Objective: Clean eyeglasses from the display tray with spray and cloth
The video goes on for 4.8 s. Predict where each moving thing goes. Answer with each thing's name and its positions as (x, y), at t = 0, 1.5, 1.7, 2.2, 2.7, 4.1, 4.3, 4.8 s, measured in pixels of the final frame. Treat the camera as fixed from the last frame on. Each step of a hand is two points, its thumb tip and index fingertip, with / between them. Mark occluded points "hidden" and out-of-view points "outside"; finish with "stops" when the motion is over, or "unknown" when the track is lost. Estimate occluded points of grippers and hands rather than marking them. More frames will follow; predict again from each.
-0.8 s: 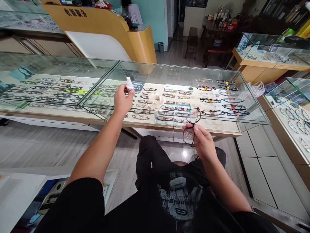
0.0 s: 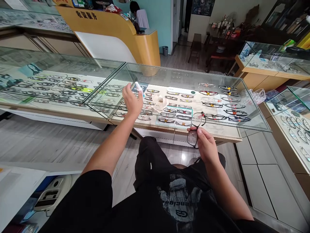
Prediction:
cream cleaning cloth: (160, 102) (147, 121) (150, 122) (153, 129) (157, 136) (179, 123) (180, 126) (173, 122)
left hand: (140, 93)/(133, 84) (151, 122)/(146, 119) (153, 118)/(148, 119) (154, 128)/(150, 127) (159, 135)/(157, 135) (184, 121)/(179, 116) (183, 122)/(177, 112) (180, 113)/(178, 117)
right hand: (198, 130)/(192, 129) (192, 130)/(186, 130) (192, 130)/(186, 130) (193, 130)/(187, 130) (194, 130)/(187, 131) (203, 129)/(197, 130) (203, 128)/(196, 129) (201, 127)/(195, 129)

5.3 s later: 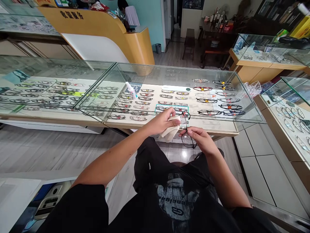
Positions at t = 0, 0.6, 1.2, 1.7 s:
cream cleaning cloth: (171, 129) (174, 127) (177, 125) (185, 123)
black-framed eyeglasses: (186, 129) (185, 130) (183, 130) (180, 131)
left hand: (182, 123)/(173, 118) (182, 125)/(174, 124) (178, 117)/(179, 130) (185, 123)/(179, 126)
right hand: (188, 131)/(181, 134) (185, 133)/(179, 137) (184, 132)/(178, 135) (181, 131)/(176, 135)

